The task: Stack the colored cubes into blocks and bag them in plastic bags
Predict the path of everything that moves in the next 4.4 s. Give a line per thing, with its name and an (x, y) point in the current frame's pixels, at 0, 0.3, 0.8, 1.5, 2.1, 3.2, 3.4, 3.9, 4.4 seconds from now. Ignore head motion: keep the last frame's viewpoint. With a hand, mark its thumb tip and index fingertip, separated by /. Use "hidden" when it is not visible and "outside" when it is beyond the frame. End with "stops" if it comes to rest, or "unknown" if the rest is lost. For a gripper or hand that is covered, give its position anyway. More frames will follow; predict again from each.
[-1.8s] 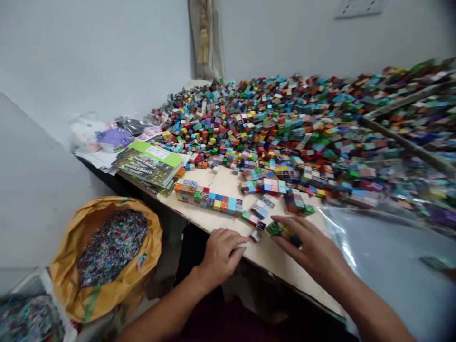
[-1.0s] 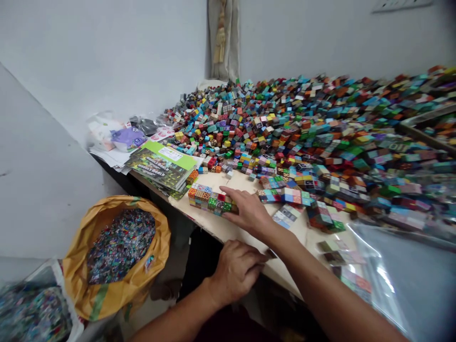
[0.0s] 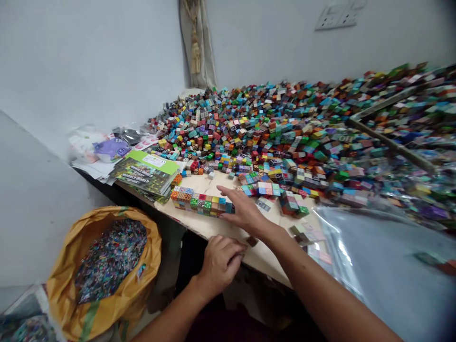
small green and pink cube strip: (249, 224) (249, 224) (249, 224) (249, 224) (248, 222) (257, 244) (266, 245) (266, 246) (276, 254)
pastel pink and blue cube slab: (321, 256) (321, 256) (321, 256) (321, 256) (321, 256) (321, 256) (320, 257) (318, 259) (287, 256)
left hand: (240, 254)/(247, 250) (240, 254)/(247, 250) (240, 254)/(247, 249) (250, 251)/(249, 236) (256, 261)/(260, 250) (254, 252)/(260, 237) (255, 248)/(265, 236) (264, 259)/(264, 231) (271, 262)/(278, 239)
right hand: (222, 214)/(216, 189) (221, 213)/(212, 191) (211, 210)/(205, 189) (273, 207)/(250, 202) (251, 226)/(250, 217) (272, 262)/(264, 248) (307, 268)/(296, 255) (323, 269)/(312, 250) (298, 264)/(285, 250)

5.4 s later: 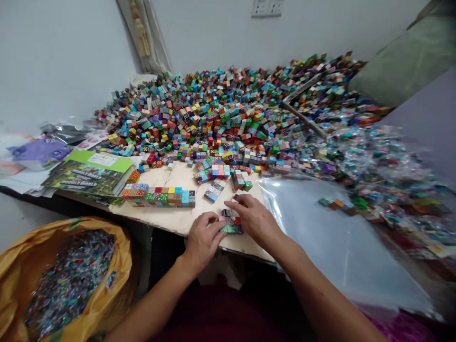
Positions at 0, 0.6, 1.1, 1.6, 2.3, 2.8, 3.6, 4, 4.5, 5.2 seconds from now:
small green and pink cube strip: (224, 225) (228, 226) (214, 224) hidden hidden hidden hidden hidden hidden hidden
pastel pink and blue cube slab: (233, 223) (234, 226) (221, 224) (226, 231) (228, 228) (226, 226) (214, 228) (182, 205) (157, 191) (154, 191)
left hand: (223, 230)/(227, 223) (242, 239)/(228, 219) (227, 235)/(215, 212) (234, 237)/(230, 220) (234, 236)/(229, 217) (232, 235)/(228, 217) (205, 234)/(207, 219) (177, 212)/(177, 197) (148, 201)/(146, 177) (144, 205)/(142, 180)
right hand: (241, 211)/(225, 204) (236, 213)/(225, 207) (248, 221)/(235, 214) (245, 206)/(241, 200) (238, 225)/(233, 216) (237, 232)/(227, 220) (226, 231)/(220, 222) (194, 210)/(191, 201) (169, 195)/(168, 187) (167, 196)/(165, 185)

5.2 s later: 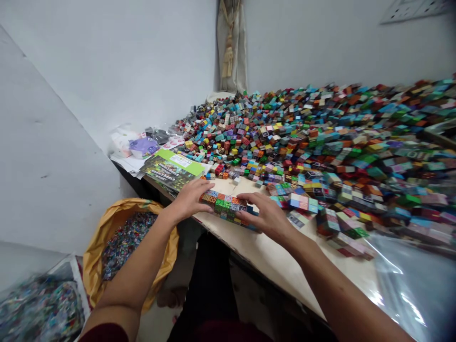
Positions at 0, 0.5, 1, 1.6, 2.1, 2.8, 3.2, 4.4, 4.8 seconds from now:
pink and brown cube cluster: (354, 248) (354, 248) (354, 248) (351, 243) (339, 265) (263, 218) stops
left hand: (212, 211)/(216, 187) (216, 208)/(224, 193) (217, 208)/(224, 190) (296, 305)/(300, 277) (307, 317)/(309, 299) (288, 293)/(288, 280) stops
right hand: (238, 211)/(237, 198) (240, 214)/(235, 194) (242, 215)/(242, 195) (346, 250)/(340, 237) (333, 270)/(329, 249) (264, 225)/(257, 203) (257, 224)/(251, 200) (347, 247)/(345, 243) (260, 212)/(258, 199)

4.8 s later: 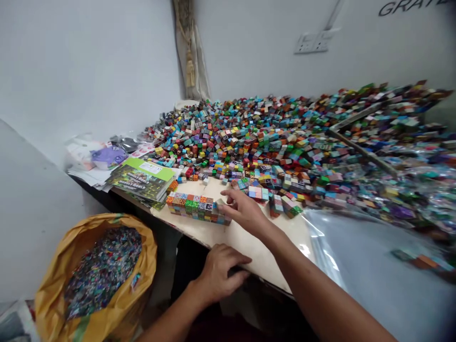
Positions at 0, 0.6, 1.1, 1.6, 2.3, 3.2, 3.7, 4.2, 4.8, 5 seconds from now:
red and green cube cluster: (276, 204) (276, 204) (276, 204) (276, 204) (276, 204) (276, 204) (276, 204) (278, 202) (265, 202) (260, 202)
left hand: (250, 274)/(251, 262) (243, 269)/(246, 257) (215, 214)/(217, 196) (215, 213)/(218, 198) (218, 216)/(222, 195) (223, 215)/(226, 201) (222, 215)/(226, 202) (244, 232)/(249, 212) (258, 239)/(259, 215) (259, 233)/(258, 211)
right hand: (223, 206)/(222, 195) (216, 211)/(219, 201) (251, 193)/(249, 188) (240, 198)/(231, 192) (240, 198)/(237, 188) (235, 213)/(233, 202) (228, 216)/(224, 197) (275, 199)/(273, 186) (271, 203)/(261, 196) (266, 200)/(257, 194)

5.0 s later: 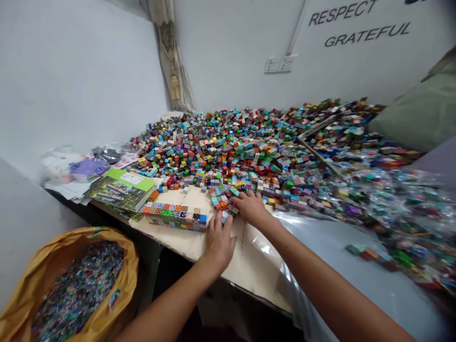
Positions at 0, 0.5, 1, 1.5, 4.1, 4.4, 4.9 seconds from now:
blue, gray and white cube slab: (225, 217) (230, 238) (198, 243) (158, 204) stops
red and green cube cluster: (234, 208) (241, 228) (222, 236) (175, 206) (176, 209) stops
gray and blue cube cluster: hidden hidden hidden hidden (256, 224) (257, 224) (241, 237)
left hand: (231, 237)/(231, 216) (222, 256)/(223, 235) (183, 257)/(186, 237) (144, 211)/(150, 197) (251, 253)/(252, 234) (252, 254)/(254, 231) (231, 274)/(239, 263)
right hand: (239, 205)/(231, 200) (247, 228)/(234, 222) (221, 241)/(215, 227) (175, 210)/(177, 203) unknown

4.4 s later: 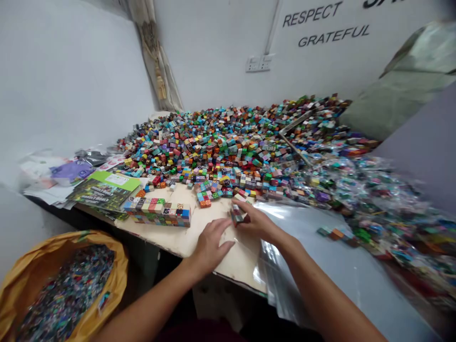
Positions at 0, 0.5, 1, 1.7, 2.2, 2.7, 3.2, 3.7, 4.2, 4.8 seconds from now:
gray and blue cube cluster: (237, 215) (224, 229) (221, 229) (171, 206) (173, 206) (173, 205) hidden hidden hidden hidden
orange cube pair: (204, 203) (204, 203) (204, 203) (204, 203) (204, 203) (204, 203) (204, 203) (207, 204) (182, 205) (183, 205)
left hand: (232, 242)/(233, 221) (211, 262)/(218, 251) (187, 251)/(193, 242) (149, 229)/(155, 219) (165, 214)/(167, 198) (167, 213)/(170, 198) (177, 213)/(183, 205) stops
right hand: (240, 224)/(231, 202) (233, 232)/(214, 220) (219, 229)/(217, 220) (168, 213)/(159, 192) (181, 214)/(178, 194) (182, 213)/(180, 195) (209, 194)/(208, 191) (206, 205)/(206, 200) (181, 210)/(179, 197) (179, 213)/(180, 192)

